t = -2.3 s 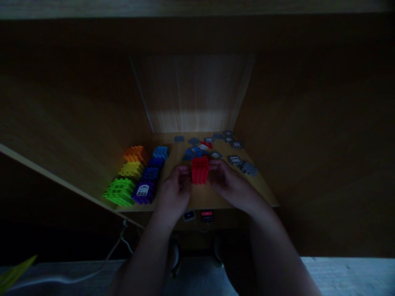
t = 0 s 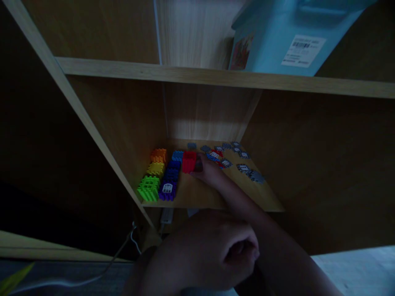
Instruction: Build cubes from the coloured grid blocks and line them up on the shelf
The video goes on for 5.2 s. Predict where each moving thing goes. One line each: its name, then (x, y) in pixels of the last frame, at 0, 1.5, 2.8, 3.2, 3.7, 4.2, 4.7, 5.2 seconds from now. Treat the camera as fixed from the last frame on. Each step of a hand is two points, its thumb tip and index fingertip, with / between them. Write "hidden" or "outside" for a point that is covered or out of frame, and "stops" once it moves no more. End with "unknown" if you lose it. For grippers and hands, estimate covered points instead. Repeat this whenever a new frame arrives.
plain grey grid tile: (192, 146) (201, 146) (222, 177) (221, 178) (219, 179) stops
plain grey grid tile: (257, 177) (257, 177) (257, 176) (252, 178) (245, 169) (224, 173) (216, 176) (216, 176)
left hand: (252, 256)/(257, 260) (213, 190)/(216, 186) (213, 187)/(216, 182) (217, 189)/(219, 186) (214, 187)/(215, 179) (215, 186)/(213, 172) stops
right hand: (192, 174)/(193, 156) (198, 156)/(198, 150) (260, 180)/(256, 176) (255, 182)/(251, 179) (245, 172)/(244, 171) (227, 172)/(228, 168) (222, 182)/(221, 171) (221, 184)/(221, 177)

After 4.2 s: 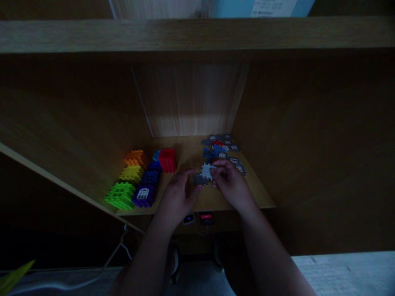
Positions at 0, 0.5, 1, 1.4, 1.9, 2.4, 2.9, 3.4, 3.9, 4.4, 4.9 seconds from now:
plain grey grid tile: (207, 171) (199, 175) (198, 175) (200, 177) stops
grey tile with white window: (233, 161) (233, 161) (233, 161) (233, 161) (233, 161) (233, 161) (233, 161) (233, 161) (231, 161) (232, 166) (205, 176)
left hand: (198, 186)/(196, 172) (198, 186)/(194, 170) (198, 185)/(194, 170) (195, 188)/(193, 174) (191, 185)/(194, 177) (192, 188)/(197, 186) (192, 187)/(197, 186) (192, 186)/(197, 186) (192, 186)/(197, 186) (192, 185)/(197, 186) (197, 185)/(195, 169)
right hand: (210, 170)/(213, 165) (205, 181)/(204, 170) (204, 184)/(204, 176) (206, 183)/(207, 174) (205, 185)/(204, 176) (205, 186)/(204, 177) (204, 186)/(203, 176) (210, 175)/(207, 172) (231, 169)/(231, 163) (230, 167)/(231, 167) (213, 172)/(208, 177)

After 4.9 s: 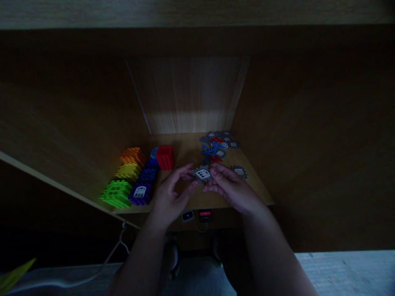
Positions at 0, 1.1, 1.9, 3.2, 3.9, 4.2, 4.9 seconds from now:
grey tile with white window: (203, 173) (201, 174) (198, 170) stops
left hand: (195, 183)/(193, 166) (193, 184)/(195, 169) (195, 180)/(198, 175) (192, 177)/(189, 165) (192, 176)/(188, 166) (192, 177)/(190, 167) (185, 173)/(186, 168)
right hand: (211, 169)/(206, 175) (207, 167)/(206, 169) (205, 175)/(204, 165) (201, 183)/(203, 169) (200, 182)/(197, 173) (202, 181)/(199, 173) (203, 179)/(200, 170)

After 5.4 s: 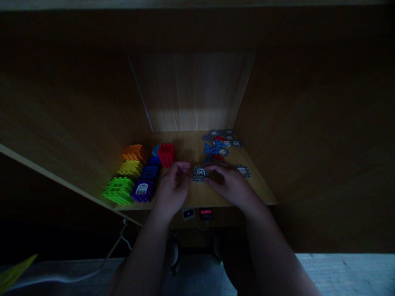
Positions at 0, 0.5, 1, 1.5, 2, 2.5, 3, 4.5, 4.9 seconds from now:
grey tile with white window: (243, 170) (243, 170) (243, 170) (243, 170) (243, 170) (243, 170) (243, 170) (219, 172) (202, 171)
left hand: (189, 172)/(190, 168) (191, 181)/(193, 171) (191, 182)/(193, 172) (190, 184)/(193, 172) (193, 183)/(196, 187) (193, 183)/(199, 185) (194, 183)/(198, 184) (196, 180)/(199, 175) (202, 185)/(195, 164)
right hand: (206, 179)/(203, 172) (206, 179)/(202, 172) (205, 181)/(202, 170) (206, 181)/(202, 168) (206, 180)/(205, 166) (206, 180)/(205, 167) (205, 179)/(205, 167) (222, 180)/(221, 172) (205, 178)/(207, 178)

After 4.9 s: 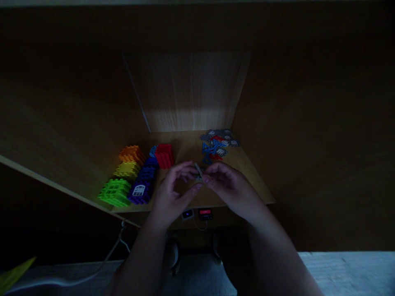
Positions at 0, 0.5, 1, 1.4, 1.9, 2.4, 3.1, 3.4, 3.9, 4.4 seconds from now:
grey tile with white window: (220, 151) (220, 151) (220, 151) (220, 151) (220, 151) (220, 151) (220, 151) (220, 151) (222, 153) (228, 161)
left hand: (200, 185)/(192, 164) (193, 174)/(187, 163) (191, 173)/(190, 172) (190, 172)/(192, 168) (185, 175)/(189, 169) (190, 179)/(193, 172) stops
right hand: (202, 179)/(204, 178) (199, 181)/(195, 179) (201, 186)/(198, 178) (203, 178)/(201, 172) (204, 176)/(203, 168) (205, 177)/(202, 168) (204, 177)/(201, 169) (204, 177)/(201, 169) (223, 170)/(218, 153) (229, 165)/(228, 162)

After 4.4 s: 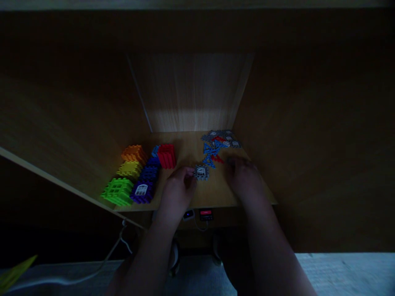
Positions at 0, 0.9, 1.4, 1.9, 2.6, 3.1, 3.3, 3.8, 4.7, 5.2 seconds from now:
grey tile with white window: (230, 162) (200, 173) stops
right hand: (230, 166)/(229, 163) (205, 181)/(209, 176) (205, 177)/(209, 171) (206, 177)/(208, 170) (206, 177)/(206, 170) (207, 179)/(206, 170) (210, 181)/(209, 168) (211, 180)/(210, 168) (211, 177)/(208, 170) (210, 178)/(208, 170)

